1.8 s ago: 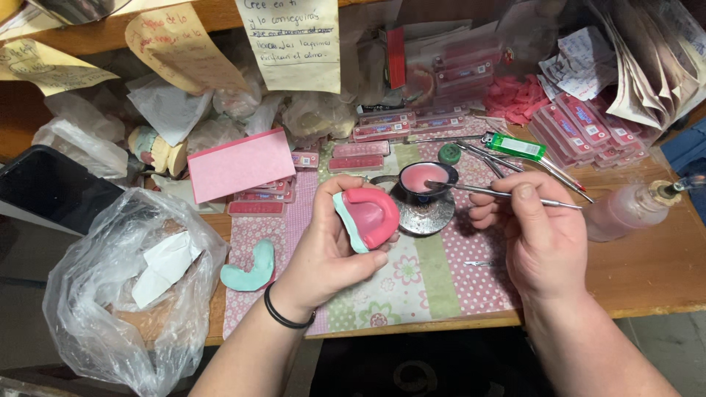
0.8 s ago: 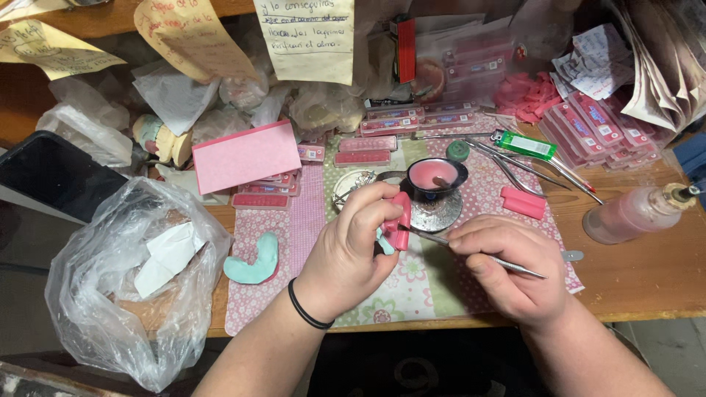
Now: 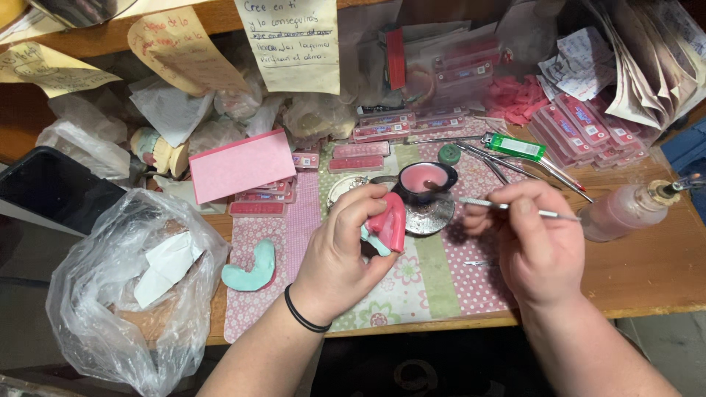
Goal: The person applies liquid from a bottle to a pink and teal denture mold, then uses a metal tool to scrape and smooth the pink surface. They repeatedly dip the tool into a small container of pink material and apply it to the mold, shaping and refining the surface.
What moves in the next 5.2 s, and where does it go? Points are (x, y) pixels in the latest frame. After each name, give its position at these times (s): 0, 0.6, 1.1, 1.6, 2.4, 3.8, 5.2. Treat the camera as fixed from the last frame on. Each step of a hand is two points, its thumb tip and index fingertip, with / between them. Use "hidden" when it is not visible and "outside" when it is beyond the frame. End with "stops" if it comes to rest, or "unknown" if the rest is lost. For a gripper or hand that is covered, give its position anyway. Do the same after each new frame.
pink and teal denture mold: (386, 224) (390, 224) (385, 222) (389, 222) (387, 223) (387, 223) (371, 259)
long metal wax spatula: (507, 206) (460, 258) (498, 196) (460, 248) (499, 198) (464, 247) (531, 191)
left hand: (395, 248)/(380, 205) (381, 244)/(388, 211) (380, 245)/(380, 202) (376, 241)/(388, 208) (374, 246)/(387, 204) (373, 251)/(386, 206) (386, 287)/(364, 233)
right hand: (520, 199)/(497, 198) (462, 266)/(448, 258) (513, 186)/(496, 190) (462, 254)/(447, 245) (516, 191)/(499, 191) (464, 253)/(450, 243) (518, 235)/(513, 199)

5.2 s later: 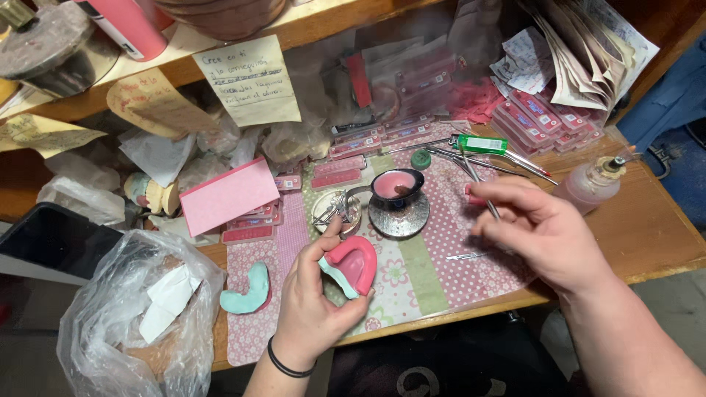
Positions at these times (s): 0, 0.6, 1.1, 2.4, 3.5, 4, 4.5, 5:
pink and teal denture mold: (350, 267) (358, 282) (367, 280) (358, 267) (334, 259) (340, 264) (352, 281) (336, 272)
long metal wax spatula: (480, 185) (441, 239) (433, 237) (437, 224) stops
metal scalpel: (474, 256) (474, 256) (474, 256) (474, 256) (407, 253) (322, 269) (330, 262) (311, 279)
black ladle of pink wax: (395, 184) (395, 184) (395, 184) (391, 168) (381, 171) stops
white cup of metal bits: (335, 211) (335, 211) (338, 214) (334, 199) (322, 203) stops
left hand: (368, 292)/(339, 244) (367, 312)/(353, 257) (371, 307)/(362, 251) (370, 297)/(353, 242) (356, 290)/(317, 234) (371, 295)/(318, 254) (371, 319)/(350, 242) (354, 301)/(333, 232)
right hand: (483, 226)/(474, 194) (452, 238)/(442, 231) (444, 237)/(437, 229) (464, 220)/(459, 213) (468, 257)/(462, 250) (370, 270)/(372, 285) (375, 271)/(373, 283) (388, 272)/(382, 276)

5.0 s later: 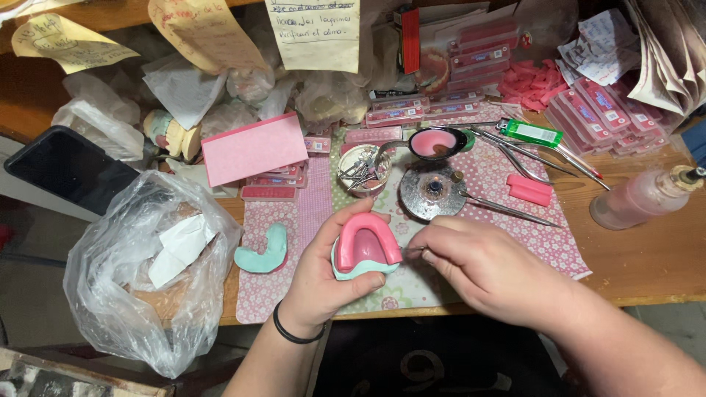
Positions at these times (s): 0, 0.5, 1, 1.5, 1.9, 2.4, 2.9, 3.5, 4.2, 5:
pink and teal denture mold: (366, 246) (369, 250) (367, 250) (364, 248) (363, 248) (363, 247) (362, 245) (351, 234) (367, 246) (394, 266)
metal scalpel: (413, 255) (406, 252) (405, 253) (402, 252) (402, 254) (401, 258) hidden hidden (470, 267) (433, 243)
small pink wax piece: hidden hidden hidden hidden hidden hidden (391, 260) (420, 267) (451, 236) (451, 236)
left hand: (383, 279)/(367, 203) (383, 285)/(364, 206) (382, 288)/(365, 208) (377, 285)/(361, 206) (377, 284)/(360, 206) (375, 283)/(352, 200) (375, 281)/(350, 198) (369, 264)/(340, 195) (392, 271)/(356, 197) (414, 304)/(402, 223)
right hand: (424, 255)/(412, 258) (398, 282)/(434, 262) (397, 282)/(435, 261) (392, 278)/(429, 262) (391, 277)/(426, 265) (389, 272)/(421, 270) (390, 271)/(417, 272) (411, 270)/(455, 270) (438, 285)/(432, 267) (407, 254)/(421, 263)

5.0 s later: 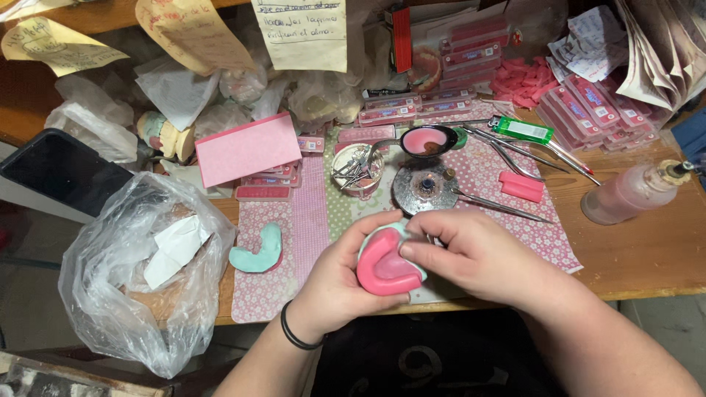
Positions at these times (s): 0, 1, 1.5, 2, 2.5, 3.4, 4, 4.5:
pink and teal denture mold: (389, 261) (342, 235) (345, 235) (345, 238) stops
metal scalpel: (428, 238) (391, 245) (389, 245) (389, 245) (390, 242) (391, 239) stops
left hand: (410, 299)/(397, 219) (376, 248)/(323, 200) (375, 248)/(327, 200) stops

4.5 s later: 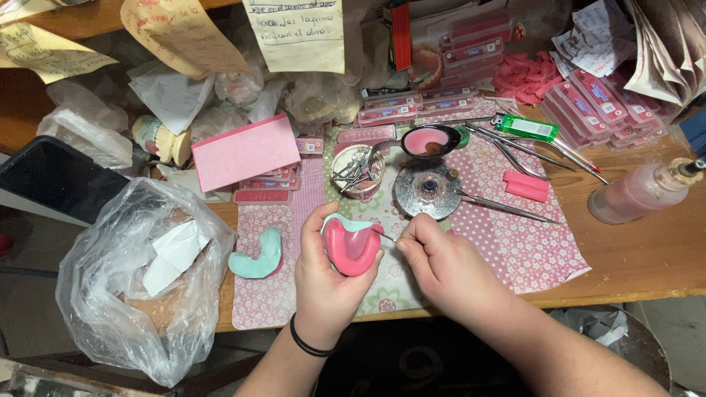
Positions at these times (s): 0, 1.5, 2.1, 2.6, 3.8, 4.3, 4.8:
pink and teal denture mold: (351, 244) (367, 244) (369, 245) (367, 245) (389, 247) (396, 254) (383, 244)
metal scalpel: (392, 239) (470, 221) (450, 242) (502, 203) (461, 237) (456, 231) (454, 235)
small pink wax piece: (450, 232) (450, 232) (450, 235) (512, 175) (487, 167) stops
small pink wax piece: (377, 228) hidden hidden hidden (491, 161) stops
left hand: (378, 254)/(331, 207) (393, 261)/(356, 206) (394, 263)/(357, 206) (393, 263)/(356, 206) (409, 274)/(372, 214) (398, 281)/(403, 207) (397, 285)/(400, 218)
right hand: (400, 245)/(412, 249) (466, 228)/(464, 221) (435, 252)/(449, 229) (497, 214)/(487, 197) (424, 253)/(411, 234) (422, 257)/(403, 238) (447, 245)/(449, 231)

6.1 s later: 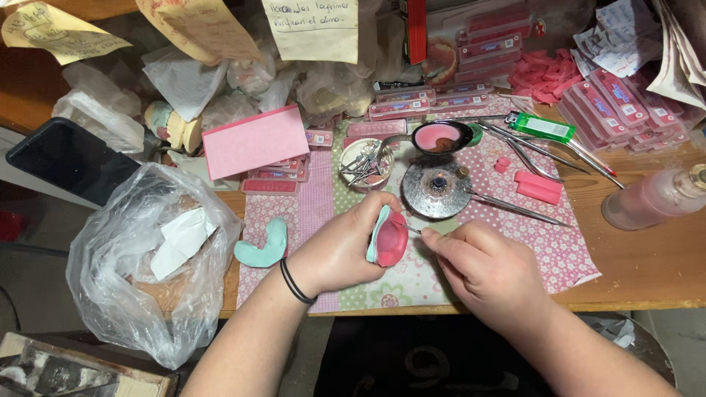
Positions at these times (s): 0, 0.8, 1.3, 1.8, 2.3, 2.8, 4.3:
metal scalpel: (421, 233) (422, 234) (422, 236) (422, 240) (422, 245) (421, 248) (423, 256)
right hand: (435, 251)/(427, 234) (437, 252)/(429, 238) (437, 255)/(428, 241) (437, 255)/(430, 242) (438, 259)/(432, 247) (439, 260)/(437, 258) (435, 261)/(430, 264)

